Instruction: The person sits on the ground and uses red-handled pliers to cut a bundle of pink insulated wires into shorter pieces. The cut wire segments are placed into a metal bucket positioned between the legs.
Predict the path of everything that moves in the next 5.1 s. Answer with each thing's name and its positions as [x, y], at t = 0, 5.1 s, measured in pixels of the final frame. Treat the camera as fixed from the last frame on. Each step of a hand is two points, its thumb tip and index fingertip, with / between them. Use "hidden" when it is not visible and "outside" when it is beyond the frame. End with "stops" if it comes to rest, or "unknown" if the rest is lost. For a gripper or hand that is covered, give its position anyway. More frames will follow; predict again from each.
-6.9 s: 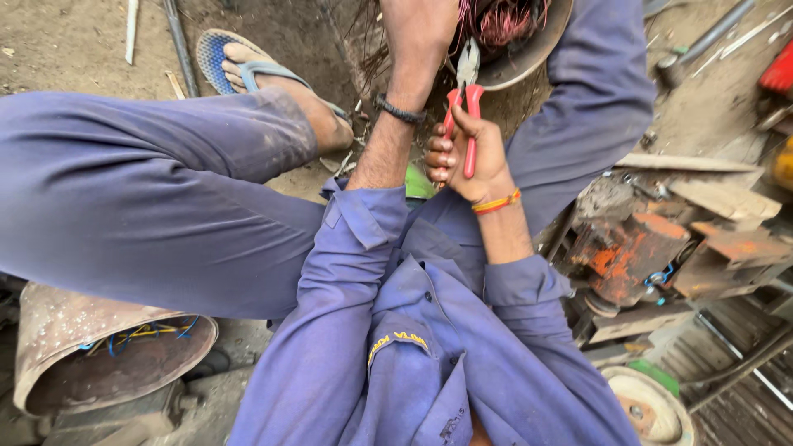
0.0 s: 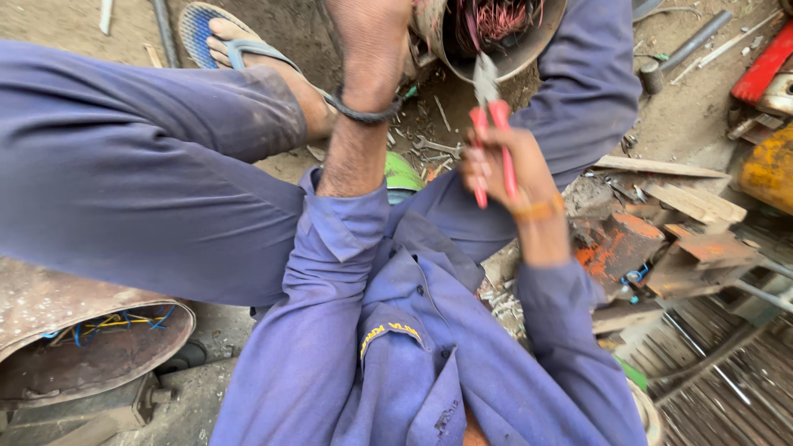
red-handled pliers: [491, 118] [715, 323]
right hand: [490, 130]/[479, 138] [686, 353]/[674, 340]

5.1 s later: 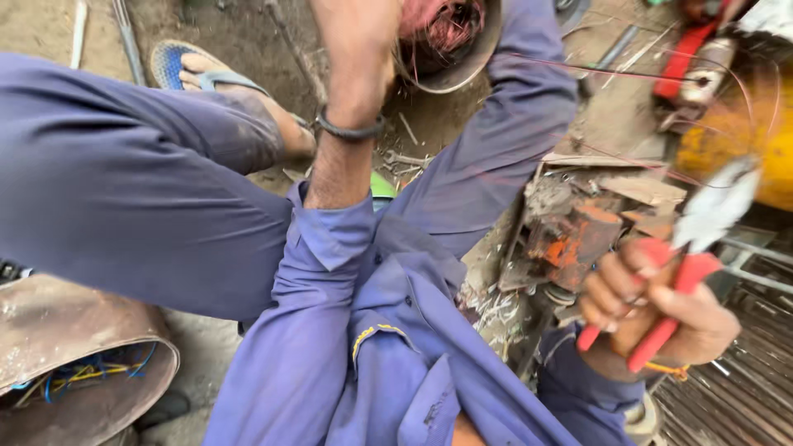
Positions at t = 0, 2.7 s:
red-handled pliers: [679, 254] [654, 235]
bundle of pink wires: [419, 19] [430, 37]
left hand: outside outside/[399, 13]
right hand: [659, 286]/[647, 279] [615, 271]/[613, 254]

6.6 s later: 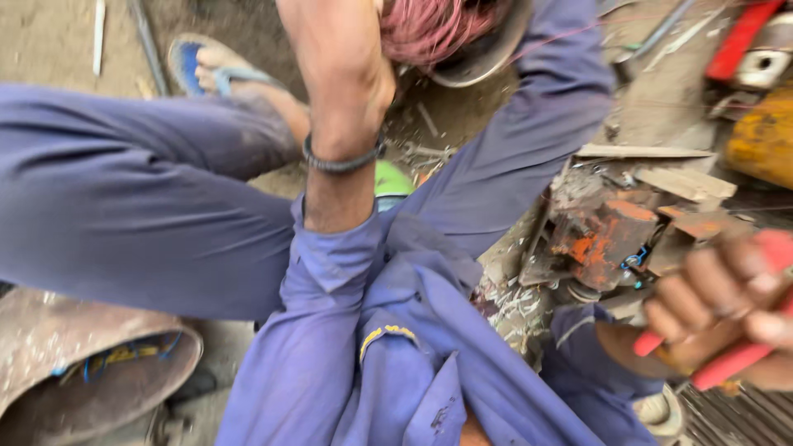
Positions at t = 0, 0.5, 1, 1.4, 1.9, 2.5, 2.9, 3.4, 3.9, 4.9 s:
red-handled pliers: [750, 322] [779, 119] [770, 77] [520, 135] [446, 155] [407, 108] [411, 75] [462, 107] hidden hidden
bundle of pink wires: hidden [493, 50] [492, 36] [511, 13] outside hidden outside outside outside outside
right hand: [773, 258]/[760, 285] [779, 84]/[782, 65] [733, 61]/[744, 12] [477, 185]/[484, 163] [444, 183]/[425, 147] [399, 130]/[402, 130] [394, 84]/[405, 87] [419, 19]/[429, 23] outside outside

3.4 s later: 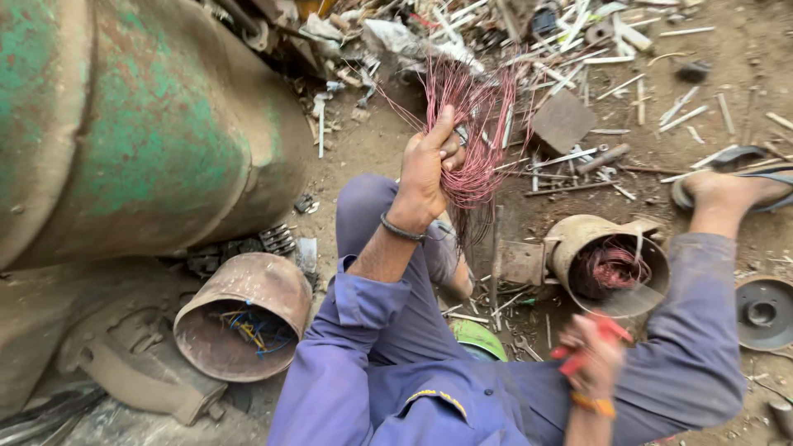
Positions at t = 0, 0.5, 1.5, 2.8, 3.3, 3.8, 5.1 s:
red-handled pliers: [592, 341] hidden hidden [580, 305] [576, 305] [571, 320] [579, 334]
bundle of pink wires: [468, 136] [463, 137] [488, 152] [492, 155] [500, 156] [502, 165] [499, 179]
left hand: [448, 110]/[452, 132] [444, 111]/[440, 144] [480, 127]/[468, 153] [486, 130]/[478, 151] [494, 133]/[480, 155] [498, 138]/[494, 158] [484, 147]/[483, 164]
right hand: [588, 269]/[593, 276] [719, 148]/[779, 170] outside/[771, 153] [563, 300]/[563, 307] [559, 300]/[560, 304] [561, 303]/[565, 309] [564, 339]/[567, 322]

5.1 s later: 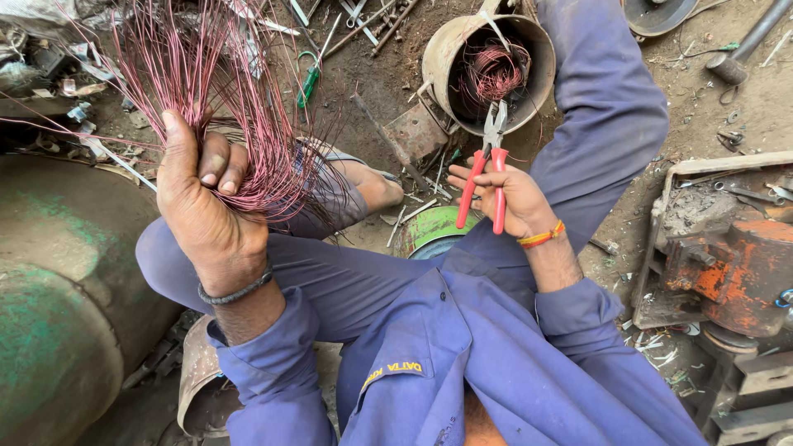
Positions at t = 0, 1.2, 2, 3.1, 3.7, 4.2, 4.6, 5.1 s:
red-handled pliers: [488, 159] outside [492, 139] [429, 243] [489, 207] [512, 202] [494, 207] [489, 255]
bundle of pink wires: [229, 130] [302, 139] [402, 137] [341, 119] [300, 140] [320, 139] [341, 137] [370, 141]
left hand: [161, 118]/[189, 135] [269, 116]/[294, 130] [382, 116]/[402, 135] [299, 123]/[327, 158] [220, 128]/[264, 149] [258, 127]/[291, 143] [313, 125]/[342, 138] [371, 150]/[385, 162]
right hand: [480, 177]/[472, 156] [792, 270]/[783, 266] [468, 191]/[471, 171] [423, 271]/[406, 247] [489, 200]/[471, 208] [504, 196]/[501, 205] [469, 233]/[473, 234] [509, 271]/[501, 249]

